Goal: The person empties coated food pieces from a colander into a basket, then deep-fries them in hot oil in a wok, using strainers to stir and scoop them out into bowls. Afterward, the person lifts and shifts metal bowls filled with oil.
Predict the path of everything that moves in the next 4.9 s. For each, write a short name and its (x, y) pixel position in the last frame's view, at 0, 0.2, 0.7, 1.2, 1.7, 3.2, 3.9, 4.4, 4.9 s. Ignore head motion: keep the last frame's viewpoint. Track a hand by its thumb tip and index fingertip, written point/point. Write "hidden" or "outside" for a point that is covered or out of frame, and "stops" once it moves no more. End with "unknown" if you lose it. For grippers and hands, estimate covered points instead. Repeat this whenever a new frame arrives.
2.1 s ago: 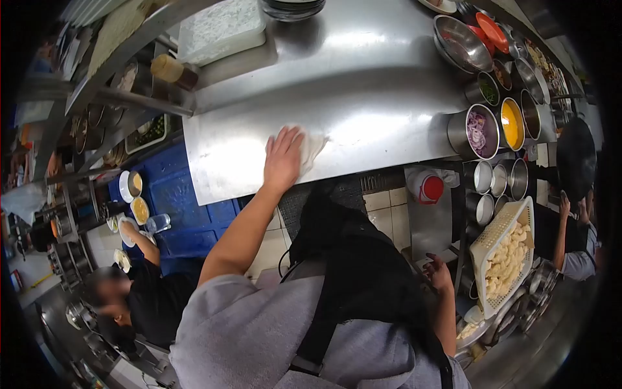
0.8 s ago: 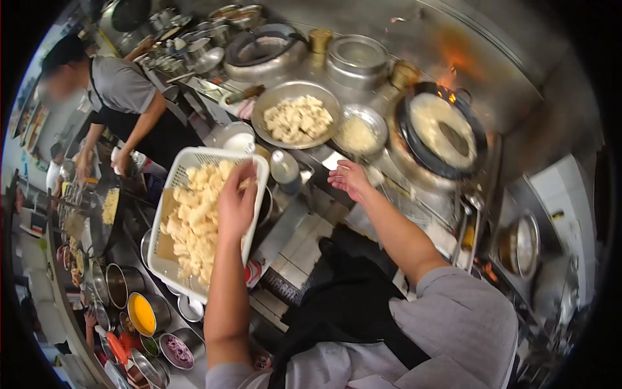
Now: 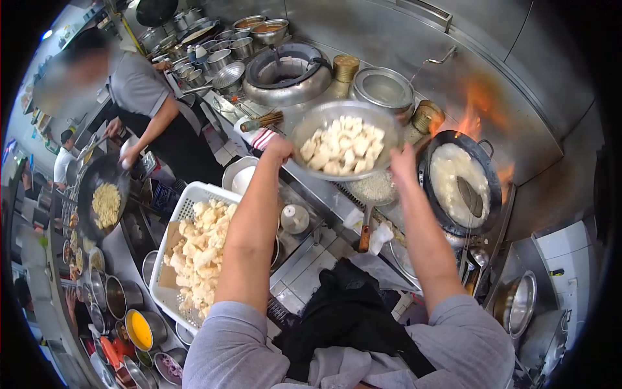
large steel colander: (345, 141) (346, 83) (259, 235) (203, 240) (189, 226) (322, 154) stops
white plastic basket: (202, 259) (202, 259) (202, 259) (202, 259) (202, 259) (202, 259) (214, 270) (218, 274) (223, 286)
left hand: (292, 155)/(288, 154) (273, 111)/(270, 110) (232, 317)/(235, 319) (211, 334)/(214, 335) (211, 326)/(215, 326) (166, 336)/(159, 329) (155, 299)/(151, 290) (164, 304)/(164, 301) (169, 320)/(170, 316)
right hand: (391, 149)/(392, 143) (419, 103)/(421, 97) (283, 199)/(289, 185) (128, 233)/(126, 204) (86, 246)/(85, 223) (356, 187)/(358, 185) (247, 295)/(251, 288) (253, 287)/(249, 272) (263, 291)/(260, 278)

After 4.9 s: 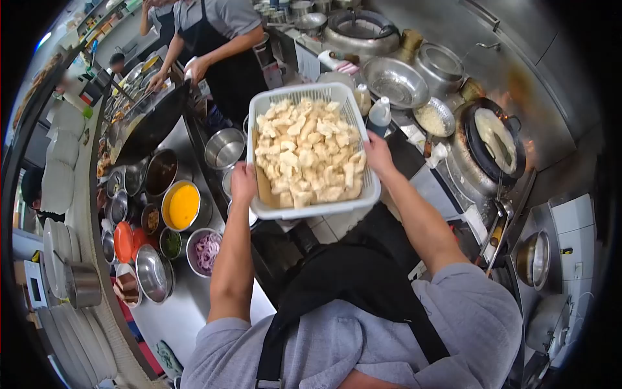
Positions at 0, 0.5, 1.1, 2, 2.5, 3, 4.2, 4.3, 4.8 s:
white plastic basket: (311, 152) (312, 163) (312, 157) (305, 138) stops
long-handled wire skimmer: (502, 148) (502, 148) (502, 148) (504, 152) (521, 142) (519, 159) (490, 137) (493, 137) (512, 124)
left hand: (250, 166)/(248, 166) (248, 179)/(248, 181) (243, 165)/(242, 167) (260, 128)/(256, 116) (420, 179)/(421, 167) (378, 208)/(375, 202) (383, 212)/(381, 210) (378, 213)/(376, 210) (375, 211)/(374, 209)
right hand: (365, 143)/(363, 133) (368, 154)/(366, 144) (368, 146)/(369, 137) (503, 219)/(512, 216) (535, 198)/(537, 185) (548, 189)/(546, 186) (512, 181)/(511, 183) (515, 184)/(514, 187) (537, 172)/(538, 172)

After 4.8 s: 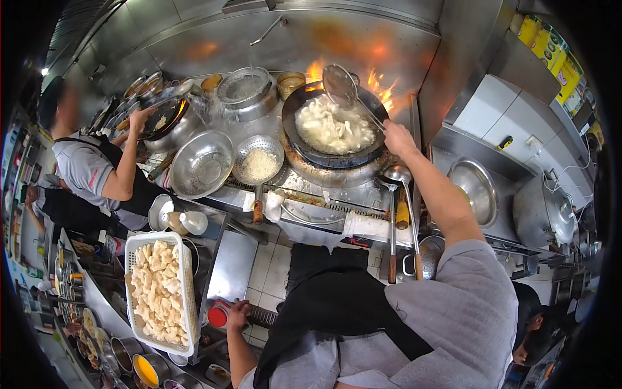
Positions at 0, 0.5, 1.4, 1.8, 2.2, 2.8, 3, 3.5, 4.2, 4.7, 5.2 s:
long-handled wire skimmer: (341, 88) (306, 128) (319, 118) (336, 108) (364, 114) (364, 125) (362, 110) (333, 110) (288, 129) (190, 176) (190, 133)
left hand: (247, 306)/(248, 303) (249, 306)/(250, 302) (228, 322)/(229, 319) (236, 327)/(239, 327) (229, 318)/(232, 316) (275, 336)/(279, 333) (269, 332)/(271, 326) (253, 329)/(255, 323) (230, 338)/(234, 335) (228, 343)/(232, 340) (246, 351)/(247, 346)
right hand: (387, 132)/(389, 130) (372, 154)/(369, 149) (375, 137)/(376, 132) (399, 147)/(398, 136) (401, 152)/(403, 147) (393, 145)/(395, 146) (385, 145)/(387, 149) (358, 149)/(356, 153) (338, 176)/(336, 179) (239, 193)/(241, 195) (248, 164)/(250, 155)

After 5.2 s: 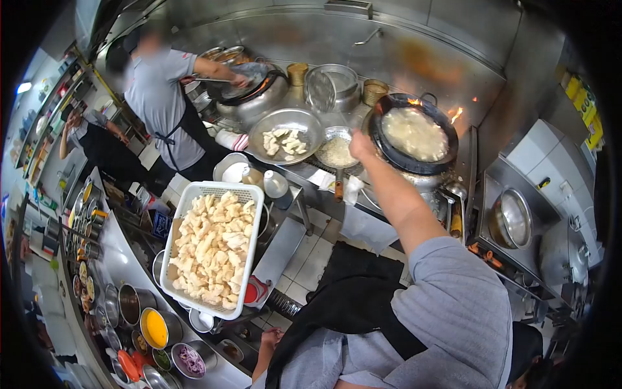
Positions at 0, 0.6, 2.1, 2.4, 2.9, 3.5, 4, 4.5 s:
long-handled wire skimmer: (322, 93) (459, 132) (373, 102) (317, 108) (391, 79) (433, 135) (412, 112) (405, 107)
left hand: (277, 331)/(279, 326) (321, 285)/(324, 281) (283, 292)/(287, 289) (287, 286)/(292, 279) (292, 291)/(295, 289) (304, 273)/(307, 266) (304, 281)/(308, 277) (300, 286)/(304, 283)
right hand: (356, 140)/(357, 133) (488, 159)/(485, 155) (405, 152)/(404, 156) (362, 146)/(360, 144) (427, 122)/(424, 116) (462, 162)/(463, 165) (427, 151)/(425, 153) (429, 156)/(426, 157)

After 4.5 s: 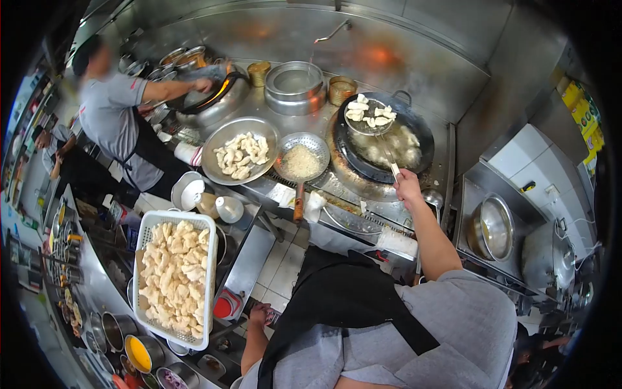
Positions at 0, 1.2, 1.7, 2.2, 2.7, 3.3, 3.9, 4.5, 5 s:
long-handled wire skimmer: (369, 117) (412, 103) (398, 147) (386, 120) (333, 107) (278, 100) (419, 139) (391, 126) (376, 127)
left hand: (267, 308)/(271, 304) (264, 305)/(268, 300) (273, 291)/(277, 285) (270, 306)/(275, 304) (273, 311)/(276, 304) (265, 324)/(269, 321) (269, 241)/(275, 231) (268, 152)/(273, 135) (243, 155)/(233, 138)
right hand: (398, 173)/(394, 175) (444, 152)/(443, 147) (429, 179)/(428, 180) (407, 163)/(405, 167) (374, 161)/(369, 160) (330, 135)/(327, 131) (456, 177)/(454, 172) (424, 165)/(423, 169) (411, 176)/(408, 178)

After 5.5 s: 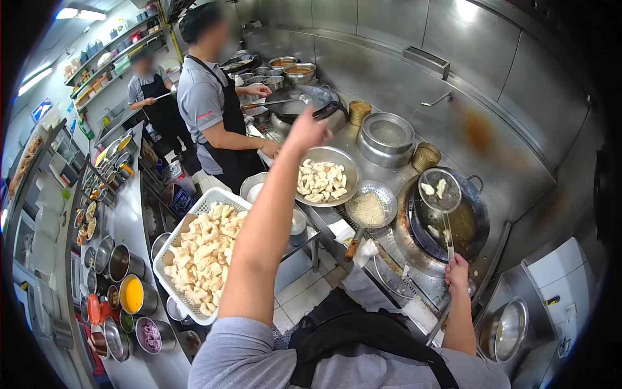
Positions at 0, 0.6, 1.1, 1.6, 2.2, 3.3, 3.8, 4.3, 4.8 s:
long-handled wire skimmer: (439, 192) (366, 153) (484, 198) (454, 229) (456, 198) (464, 210) (461, 202) (381, 164) (374, 161)
left hand: (325, 128)/(316, 107) (279, 311)/(282, 304) (267, 329)/(270, 327) (292, 312)/(297, 304) (272, 329)/(277, 322) (283, 316)/(288, 313) (277, 332)/(283, 327) (262, 336)/(267, 329) (255, 341)/(260, 335)
right hand: (452, 257)/(448, 254) (401, 206)/(400, 201) (496, 249)/(496, 245) (476, 272)/(472, 273) (462, 245)/(459, 246) (465, 253)/(468, 252) (464, 257)/(466, 256) (397, 224)/(398, 222) (386, 219)/(386, 216)

